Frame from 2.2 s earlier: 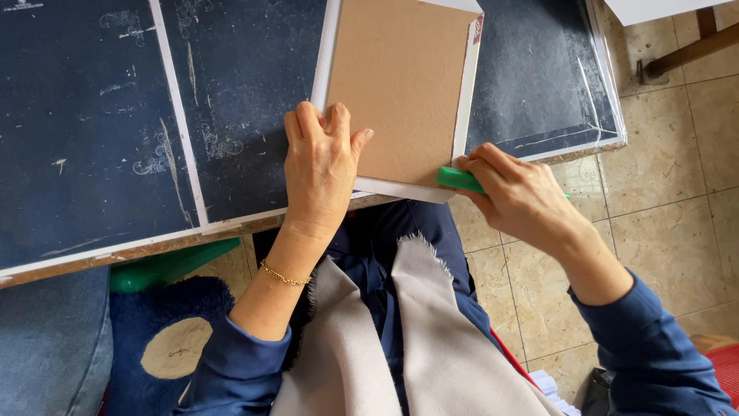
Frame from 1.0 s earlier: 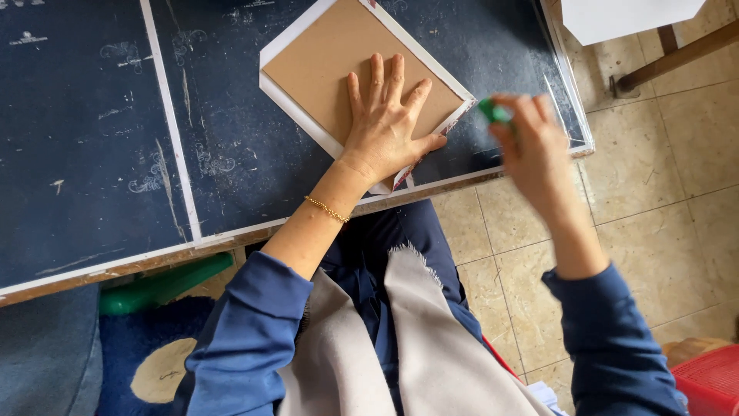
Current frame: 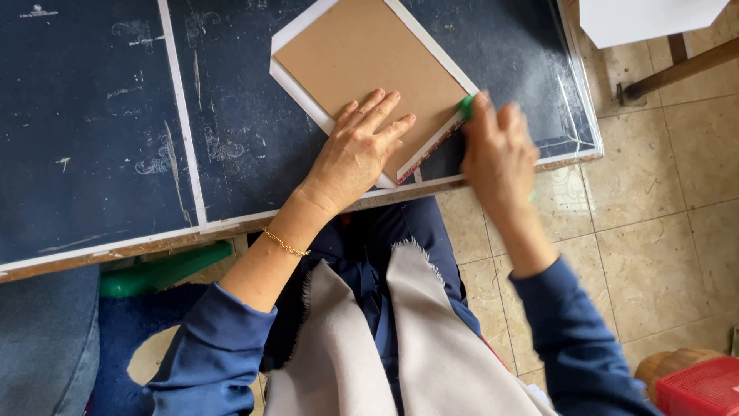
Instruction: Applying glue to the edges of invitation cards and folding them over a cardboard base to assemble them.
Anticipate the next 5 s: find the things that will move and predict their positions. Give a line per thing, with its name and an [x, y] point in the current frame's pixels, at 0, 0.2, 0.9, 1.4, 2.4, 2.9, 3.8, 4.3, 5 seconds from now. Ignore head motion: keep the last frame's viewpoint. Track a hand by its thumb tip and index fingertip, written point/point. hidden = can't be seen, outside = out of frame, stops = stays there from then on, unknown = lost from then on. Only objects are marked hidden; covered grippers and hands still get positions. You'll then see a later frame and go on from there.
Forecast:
green plastic folding tool: [468, 110] [384, 184] [501, 168] [462, 110] [476, 81] [406, 180] [488, 200] [501, 172] [451, 150]
floral invitation card with cardboard backing: [372, 81] [376, 86] [387, 130] [380, 84] [373, 87] [386, 89] [417, 128] [410, 111] [391, 80]
left hand: [402, 145]/[411, 122] [386, 95]/[393, 91] [418, 206]/[416, 186] [441, 126]/[436, 62] [377, 158]/[379, 127] [307, 83]/[324, 65] [364, 195]/[368, 179] [413, 187]/[408, 191] [432, 152]/[425, 100]
right hand: [463, 132]/[471, 102] [392, 201]/[388, 170] [476, 190]/[491, 167] [474, 112]/[476, 91] [467, 104]/[476, 82] [400, 201]/[399, 163] [488, 186]/[488, 176] [476, 189]/[489, 167] [466, 151]/[464, 132]

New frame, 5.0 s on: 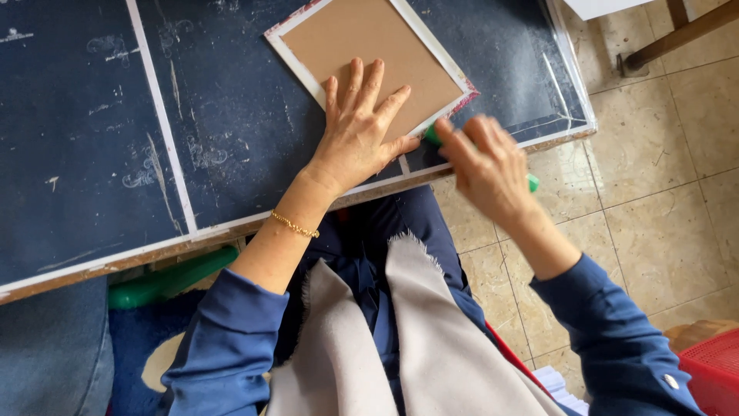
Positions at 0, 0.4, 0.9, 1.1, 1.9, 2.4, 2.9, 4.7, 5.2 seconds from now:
green plastic folding tool: [436, 136] [422, 140] [444, 266] [389, 255] [231, 96] [420, 150] [453, 16] [492, 48] [490, 48]
floral invitation card with cardboard backing: [369, 69] [370, 69] [378, 79] [376, 115] [345, 127] [341, 124] [346, 125] outside outside
left hand: [418, 140]/[406, 87] [417, 138]/[405, 88] [459, 170]/[437, 121] [428, 188]/[433, 166] [276, 201]/[220, 118] [272, 203]/[239, 126] [333, 156]/[313, 54] unknown
right hand: [452, 136]/[448, 116] [432, 150]/[431, 123] [358, 249]/[367, 249] [382, 265]/[392, 258] [273, 97]/[243, 88] [428, 150]/[420, 136] [454, 28]/[463, 15] [488, 57]/[498, 43] [486, 55]/[496, 42]

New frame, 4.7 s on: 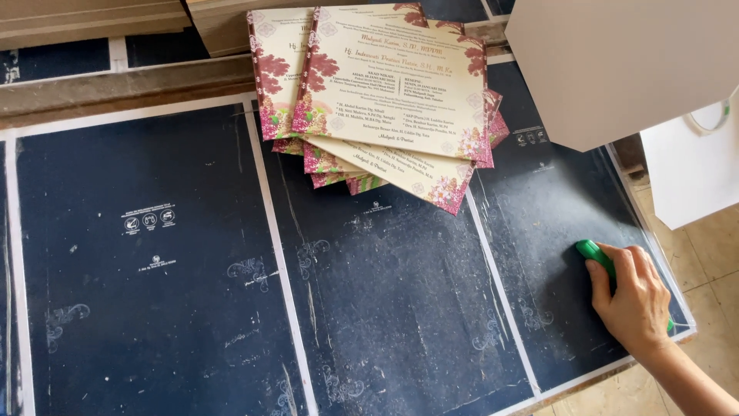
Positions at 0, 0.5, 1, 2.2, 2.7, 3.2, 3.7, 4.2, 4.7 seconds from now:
green plastic folding tool: [596, 254] [598, 259] [615, 268] [615, 306] [651, 311] [652, 313] [598, 297] [530, 333] [486, 407]
floral invitation card with cardboard backing: hidden hidden [35, 183] [156, 379] [560, 414] [501, 340] [491, 316] [498, 301] [491, 281]
stack of unfolded invitation cards: hidden hidden [60, 179] [215, 379] stops
right hand: [594, 263]/[600, 250] [596, 266]/[604, 254] [614, 274]/[625, 268] [623, 322]/[626, 304] [657, 323]/[661, 307] [656, 326]/[664, 305] [601, 307]/[605, 286] [551, 358]/[544, 336] outside/[493, 404]

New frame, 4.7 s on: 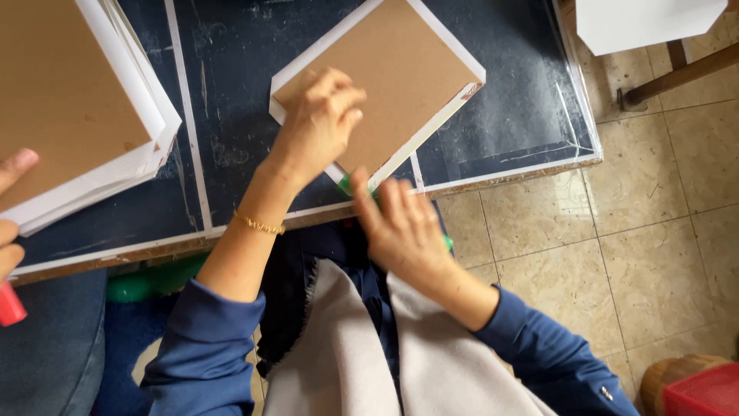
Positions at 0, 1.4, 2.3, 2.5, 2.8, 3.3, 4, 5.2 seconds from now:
green plastic folding tool: [350, 186] [463, 139] [455, 132] [402, 171] [381, 223] [497, 189] [447, 140] [363, 190]
floral invitation card with cardboard backing: [379, 90] [376, 94] [374, 105] [371, 104] [377, 101] [391, 154] [381, 112] [381, 107]
left hand: [354, 117]/[361, 104] [438, 157]/[428, 102] [396, 178]/[398, 141] [375, 156]/[394, 146] [356, 109]/[355, 94] [402, 224]/[401, 199] [430, 154]/[421, 95] [357, 143]/[380, 142]
right hand: [375, 210]/[355, 181] [478, 149]/[474, 125] [459, 156]/[461, 127] [421, 186]/[417, 158] [378, 229]/[387, 191] [479, 202]/[496, 188] [466, 140]/[463, 125] [375, 206]/[378, 186]

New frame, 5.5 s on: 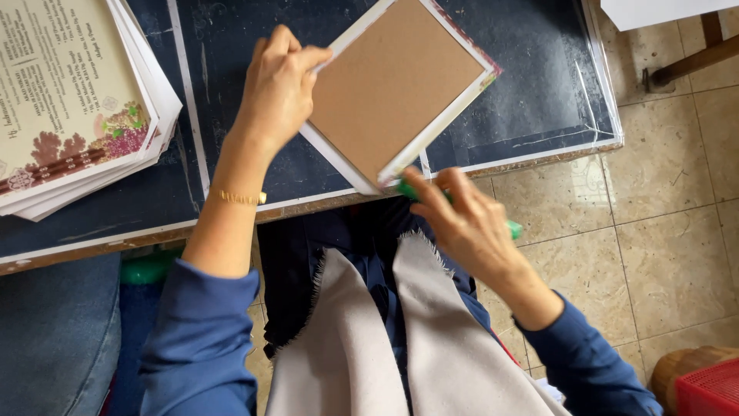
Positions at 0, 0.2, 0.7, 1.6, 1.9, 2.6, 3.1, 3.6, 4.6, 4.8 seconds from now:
green plastic folding tool: [413, 191] [479, 190] [499, 175] [446, 162] [410, 164] [502, 113] [557, 120] [298, 142] outside [503, 18]
floral invitation card with cardboard backing: [395, 88] [426, 105] [421, 100] [410, 71] [410, 74] [413, 78] [430, 118] [366, 113] [359, 119] [372, 146]
left hand: [312, 77]/[333, 55] [357, 150]/[368, 136] [414, 214]/[409, 159] [422, 128]/[428, 96] [421, 127]/[428, 97] [403, 120]/[423, 107] [421, 188]/[439, 201] [321, 199]/[270, 110] [349, 153]/[322, 84] [349, 134]/[318, 90]
right hand: [408, 213]/[412, 171] [475, 179]/[478, 159] [479, 180]/[490, 151] [487, 164]/[467, 140] [443, 182]/[434, 147] [504, 134]/[521, 104] [559, 134]/[575, 109] [338, 159]/[311, 119] [437, 9]/outside [501, 35]/[513, 17]

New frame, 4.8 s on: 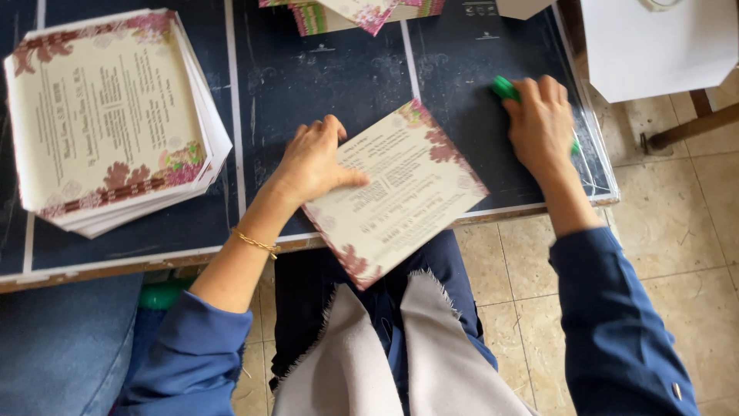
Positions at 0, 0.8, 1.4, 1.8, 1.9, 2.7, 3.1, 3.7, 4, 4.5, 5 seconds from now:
green plastic folding tool: [506, 90] [524, 106] [346, 37] [530, 105] [540, 125] [485, 167] [426, 185] [477, 153] [329, 270] [475, 254] [525, 139]
floral invitation card with cardboard backing: [106, 116] [105, 113] [79, 71] [222, 139] [338, 158] [398, 148] [392, 149] [390, 150] [399, 154] [402, 167] [391, 133]
left hand: [371, 179]/[346, 141] [196, 104]/[173, 107] [87, 129]/[84, 132] [76, 114]/[101, 130] [226, 87]/[236, 104] [441, 195]/[426, 166] [425, 207]/[421, 161] [371, 210]/[381, 185] [352, 153]/[354, 128] [408, 237]/[410, 227] [443, 202]/[432, 151]
right hand: [504, 103]/[514, 90] [526, 119]/[536, 113] [337, 54]/[352, 22] [534, 124]/[534, 90] [547, 137]/[548, 106] [488, 186]/[489, 171] [444, 192]/[442, 168] [471, 174]/[474, 152] [359, 274]/[341, 249] [474, 241]/[467, 233] [514, 158]/[523, 139]

